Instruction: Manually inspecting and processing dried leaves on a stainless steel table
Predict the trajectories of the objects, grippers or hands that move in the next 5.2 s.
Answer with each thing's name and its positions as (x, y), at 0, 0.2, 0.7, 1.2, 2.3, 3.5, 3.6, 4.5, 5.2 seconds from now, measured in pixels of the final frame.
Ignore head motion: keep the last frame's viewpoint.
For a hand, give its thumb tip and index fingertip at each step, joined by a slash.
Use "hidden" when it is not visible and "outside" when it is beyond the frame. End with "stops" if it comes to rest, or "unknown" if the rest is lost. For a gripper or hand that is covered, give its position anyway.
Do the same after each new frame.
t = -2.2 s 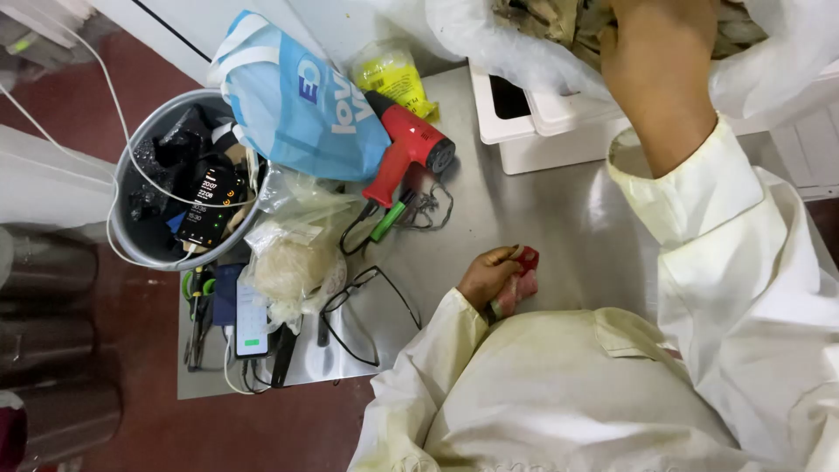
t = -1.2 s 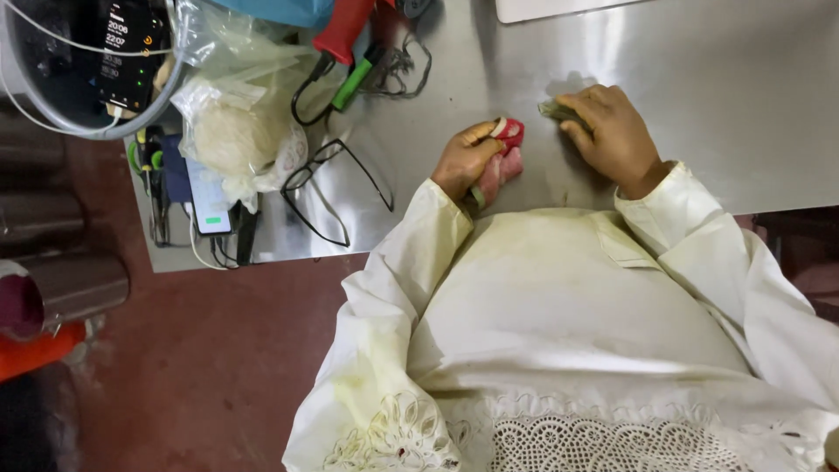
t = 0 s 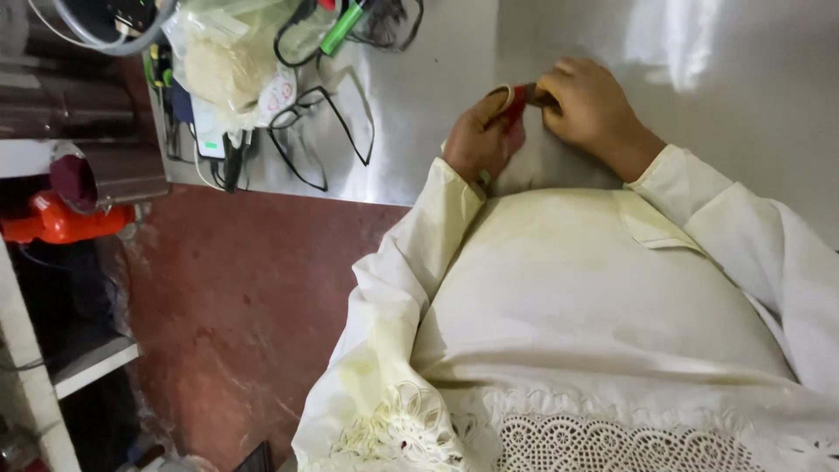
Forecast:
red and pink cloth: (514, 115) (514, 116) (508, 121) (518, 116) (523, 120) (524, 130) (516, 145) (511, 115) (541, 126)
small dark green dried leaf: (539, 96) (536, 95) (532, 94) (537, 88) (552, 108) (534, 105) (541, 102) (530, 102) (528, 104)
left hand: (517, 117)/(522, 103) (514, 111)/(516, 88) (508, 116)/(510, 87) (520, 112)/(531, 98) (523, 136)/(537, 110) (513, 153)/(528, 141) (509, 165)/(525, 150) (510, 111)/(520, 123) (517, 148)/(543, 137)
right hand: (549, 108)/(549, 99) (545, 114)/(546, 96) (543, 100)/(546, 91) (553, 94)/(538, 91) (578, 134)/(564, 116) (549, 125)/(544, 91) (547, 121)/(557, 87) (539, 118)/(537, 101) (550, 133)/(531, 93)

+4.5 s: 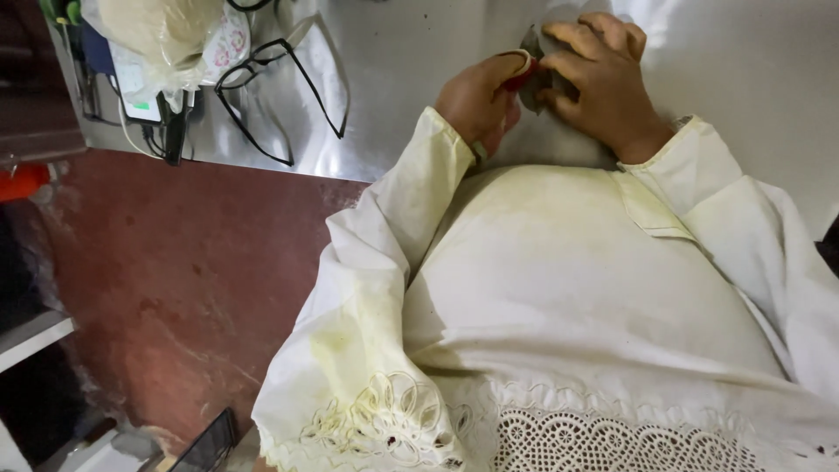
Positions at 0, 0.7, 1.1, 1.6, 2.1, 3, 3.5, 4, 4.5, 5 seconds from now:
red and pink cloth: (515, 84) (537, 95) (523, 76) (513, 96) (518, 88) (521, 74) (512, 40) (489, 99) (507, 81) (529, 84)
small dark green dried leaf: (534, 68) (532, 71) (531, 58) (523, 55) (524, 52) (523, 50) (529, 60) (536, 70) (535, 81) (533, 69)
left hand: (515, 79)/(524, 93) (510, 119)/(539, 107) (513, 96)/(533, 84) (517, 88)/(526, 74) (522, 75)/(532, 66) (503, 127)/(532, 80) (494, 84)/(518, 61) (486, 115)/(502, 89) (489, 121)/(514, 97) (515, 122)/(543, 84)
right hand: (542, 88)/(542, 67) (553, 106)/(537, 58) (558, 117)/(540, 43) (555, 111)/(542, 84) (551, 115)/(540, 97) (552, 110)/(538, 95) (555, 114)/(532, 90) (541, 127)/(522, 89) (551, 140)/(544, 106) (553, 132)/(548, 120)

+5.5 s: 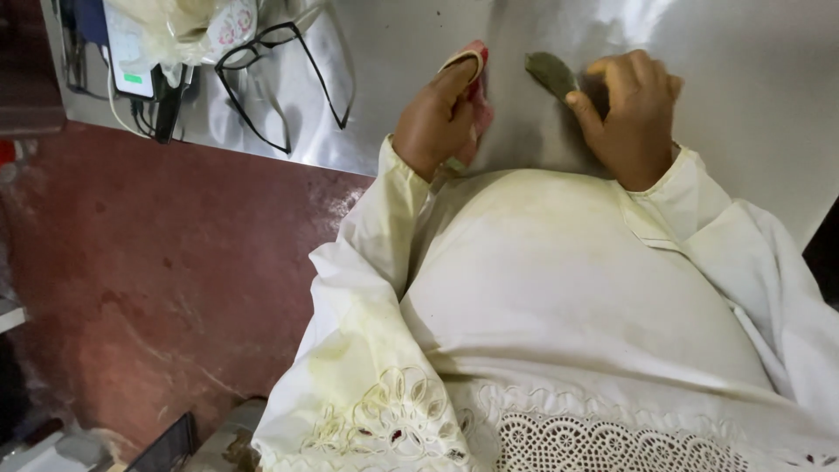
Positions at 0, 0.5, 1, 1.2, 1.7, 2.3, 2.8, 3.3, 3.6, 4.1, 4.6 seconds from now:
red and pink cloth: (476, 94) (486, 99) (544, 97) (539, 106) (513, 92) (537, 72) (534, 44) (536, 68) (534, 41) (542, 50) (540, 57)
small dark green dried leaf: (552, 75) (551, 81) (560, 76) (566, 87) (533, 61) (544, 57) (550, 73) (547, 56) (552, 67) (559, 65) (552, 46)
left hand: (464, 99)/(476, 63) (473, 108)/(493, 86) (532, 135)/(559, 100) (529, 137)/(553, 111) (509, 121)/(525, 98) (508, 135)/(543, 93) (516, 105)/(542, 51) (524, 111)/(542, 88) (525, 85)/(544, 47) (540, 95)/(544, 82) (537, 91)/(547, 52)
right hand: (568, 94)/(591, 81) (569, 100)/(580, 91) (573, 86)/(590, 81) (576, 89)/(583, 79) (543, 122)/(539, 80) (559, 146)/(548, 101) (559, 147)/(547, 90) (554, 144)/(553, 112) (563, 141)/(547, 99) (556, 143)/(549, 99) (553, 146)/(547, 98)

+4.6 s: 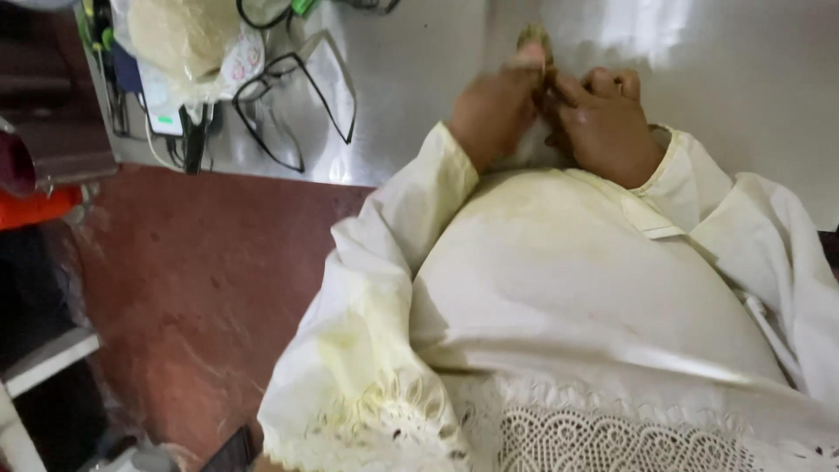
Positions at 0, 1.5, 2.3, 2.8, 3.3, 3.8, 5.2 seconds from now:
red and pink cloth: (528, 58) (532, 68) (502, 90) (476, 127) (522, 84) (527, 63) (535, 70)
small dark green dried leaf: (536, 46) (537, 46) (537, 72) (527, 69) (533, 68) (542, 75) (535, 54)
left hand: (530, 90)/(535, 52) (526, 117)/(540, 83) (495, 70)/(514, 34) (468, 113)/(482, 91) (501, 127)/(534, 95) (514, 105)/(536, 79) (524, 123)/(546, 83)
right hand: (550, 142)/(538, 96) (554, 134)/(544, 103) (564, 106)/(547, 87) (558, 82)/(537, 64) (561, 129)/(533, 96) (572, 142)/(531, 109) (570, 132)/(548, 111)

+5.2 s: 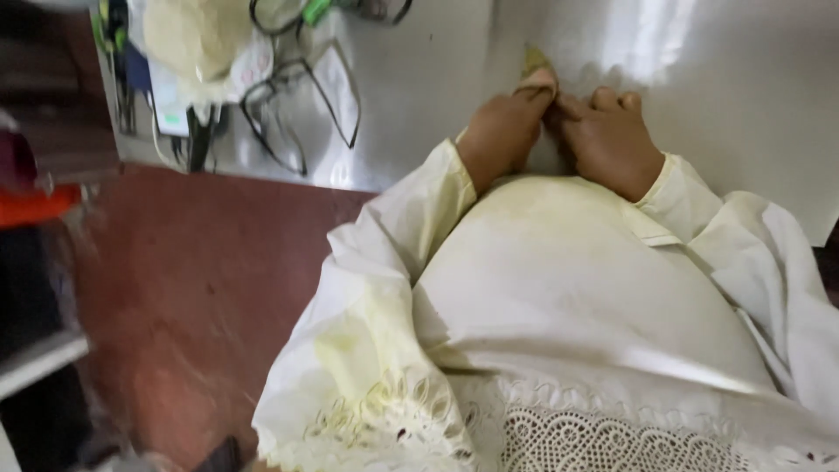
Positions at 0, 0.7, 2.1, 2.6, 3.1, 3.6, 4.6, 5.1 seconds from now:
red and pink cloth: (537, 83) (474, 118) (484, 126) (485, 128) (478, 124) (480, 123) (391, 163) (411, 148)
small dark green dried leaf: (537, 67) (551, 83) hidden hidden hidden hidden hidden hidden
bunch of dried leaves: hidden hidden hidden hidden hidden (590, 2) (566, 60) (566, 60)
broad olive dried leaf: hidden hidden hidden hidden hidden hidden (490, 114) (473, 99)
narrow curled dried leaf: hidden hidden hidden hidden hidden hidden (397, 66) (413, 74)
left hand: (525, 134)/(548, 96) (467, 106)/(497, 73) (488, 112)/(509, 95) (489, 110)/(507, 92) (485, 114)/(503, 95) (488, 110)/(497, 93) (379, 127)/(389, 128) (409, 159)/(409, 110)
right hand: (570, 142)/(549, 122) (526, 126)/(564, 87) unknown

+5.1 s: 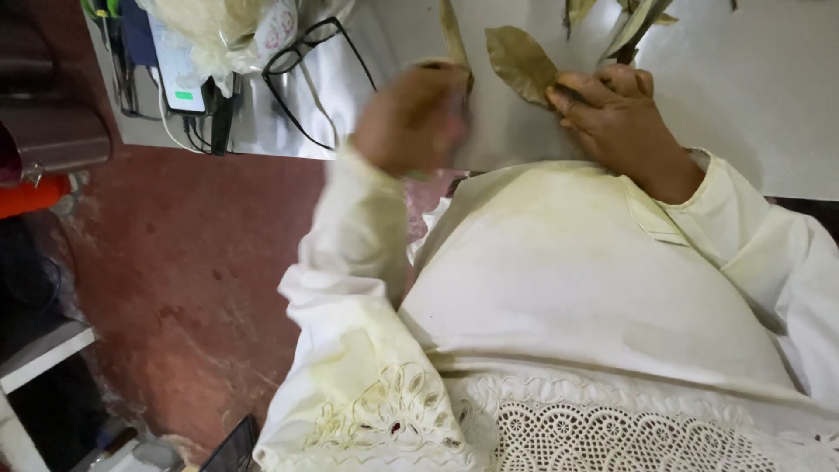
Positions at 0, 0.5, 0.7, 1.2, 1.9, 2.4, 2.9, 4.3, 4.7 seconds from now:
red and pink cloth: (452, 121) (531, 54) (546, 70) (532, 62) (556, 60) (543, 41) (520, 24) (552, 69) (516, 52)
broad olive dried leaf: (522, 63) (557, 32) (549, 30) (547, 49) (537, 42) (543, 51) (557, 51) (575, 32) (545, 66)
left hand: (449, 133)/(451, 78) (513, 129)/(541, 68) (534, 116)/(554, 72) (531, 113)/(549, 76) (542, 98)/(565, 59) (539, 87)/(561, 57) (511, 78)/(536, 37) (547, 118)/(557, 66) (511, 94)/(532, 68)
right hand: (565, 120)/(551, 95) (579, 97)/(571, 90) (578, 100)/(572, 90) (577, 104)/(568, 92) (587, 101)/(577, 101) (588, 99)/(570, 91) (588, 96)/(572, 83) (585, 120)/(567, 95) (565, 131)/(546, 112)

